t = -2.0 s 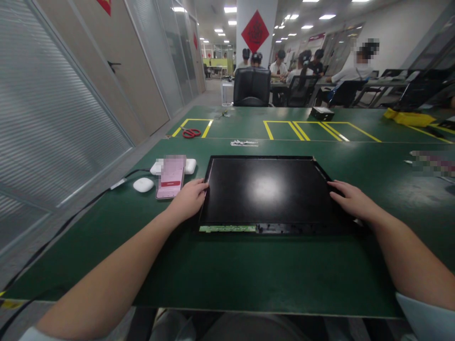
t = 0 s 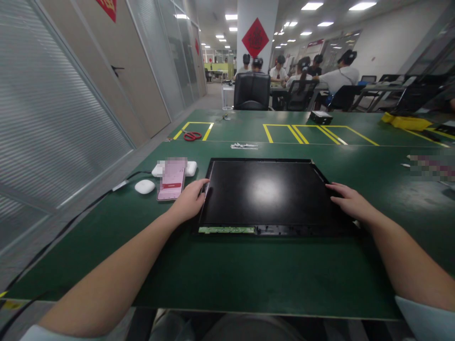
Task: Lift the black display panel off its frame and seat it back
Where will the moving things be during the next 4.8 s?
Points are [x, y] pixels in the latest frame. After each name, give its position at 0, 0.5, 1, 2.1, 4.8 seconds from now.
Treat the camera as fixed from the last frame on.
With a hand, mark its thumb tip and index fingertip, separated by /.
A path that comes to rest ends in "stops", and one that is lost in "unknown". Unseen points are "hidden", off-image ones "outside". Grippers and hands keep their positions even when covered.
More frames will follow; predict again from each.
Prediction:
black display panel: [267, 191] [266, 187] [266, 188] [266, 186] [390, 173]
left hand: [204, 193]/[211, 181] [206, 187]/[206, 173] [206, 187]/[203, 173] [211, 184]/[214, 179] [219, 205]/[219, 190]
right hand: [330, 196]/[321, 186] [330, 195]/[321, 187] [330, 195]/[322, 187] [331, 195]/[324, 188] [418, 188]/[423, 184]

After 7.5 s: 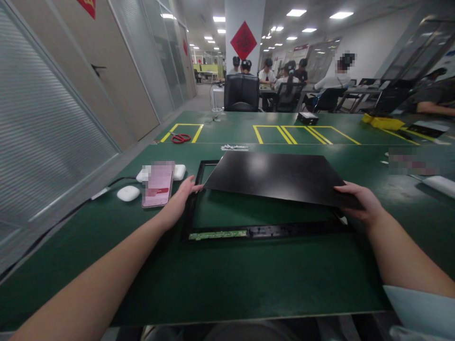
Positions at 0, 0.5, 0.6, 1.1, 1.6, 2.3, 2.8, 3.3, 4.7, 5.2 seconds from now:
black display panel: [279, 177] [271, 175] [270, 175] [239, 179] [248, 184] [255, 188] stops
left hand: [190, 180]/[201, 179] [188, 181]/[190, 176] [185, 180]/[192, 177] [180, 180]/[184, 164] [194, 187]/[196, 176] [204, 193]/[204, 181] [205, 191]/[206, 179] [207, 191]/[206, 179] [209, 195]/[208, 183] [208, 195]/[206, 182]
right hand: [333, 190]/[330, 180] [334, 189]/[327, 176] [335, 189]/[329, 175] [328, 188]/[320, 175] [329, 179]/[326, 173] [329, 179]/[325, 176] [325, 180]/[323, 178] [323, 182]/[320, 182] [324, 185]/[321, 186] [315, 195]/[313, 190]

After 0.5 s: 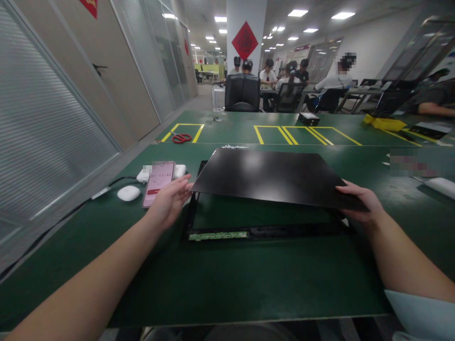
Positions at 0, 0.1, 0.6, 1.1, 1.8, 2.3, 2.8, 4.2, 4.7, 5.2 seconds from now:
black display panel: [272, 176] [270, 176] [239, 180] [248, 185] [255, 189] stops
left hand: [189, 182]/[191, 177] [185, 180]/[192, 178] [180, 180]/[185, 164] [194, 188]/[197, 177] [204, 194]/[205, 182] [206, 191]/[206, 180] [207, 191]/[206, 180] [209, 196]/[209, 184] [209, 196]/[207, 183] [208, 195]/[204, 181]
right hand: [335, 191]/[328, 177] [336, 191]/[330, 176] [329, 190]/[321, 176] [330, 181]/[327, 174] [330, 180]/[326, 177] [326, 182]/[324, 179] [324, 184]/[321, 184] [325, 187]/[321, 187] [316, 197]/[314, 191] [315, 197]/[314, 190]

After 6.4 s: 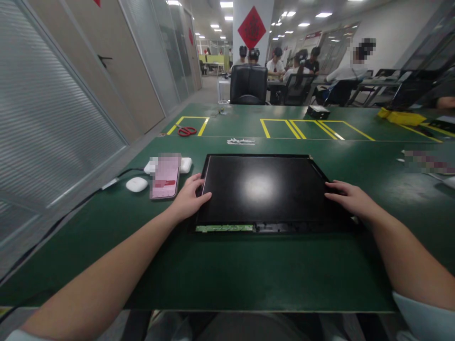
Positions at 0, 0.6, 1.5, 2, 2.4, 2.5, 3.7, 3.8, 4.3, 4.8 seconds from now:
left hand: [210, 194]/[208, 184] [210, 194]/[208, 185] [209, 195]/[208, 185] [209, 195]/[209, 181] [208, 194]/[206, 176] [208, 193]/[205, 176] [206, 190]/[202, 174] [206, 188]/[202, 174] [204, 188]/[200, 175] [207, 181]/[200, 173]

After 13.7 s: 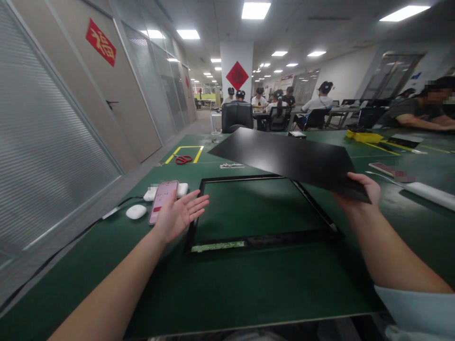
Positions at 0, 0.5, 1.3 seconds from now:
black display panel: [288, 159] [254, 191] [248, 195]
left hand: [181, 188]/[201, 192] [188, 203]/[192, 192] [195, 206]/[197, 194]
right hand: [344, 177]/[346, 170] [311, 192]/[306, 188] [316, 187]/[312, 188]

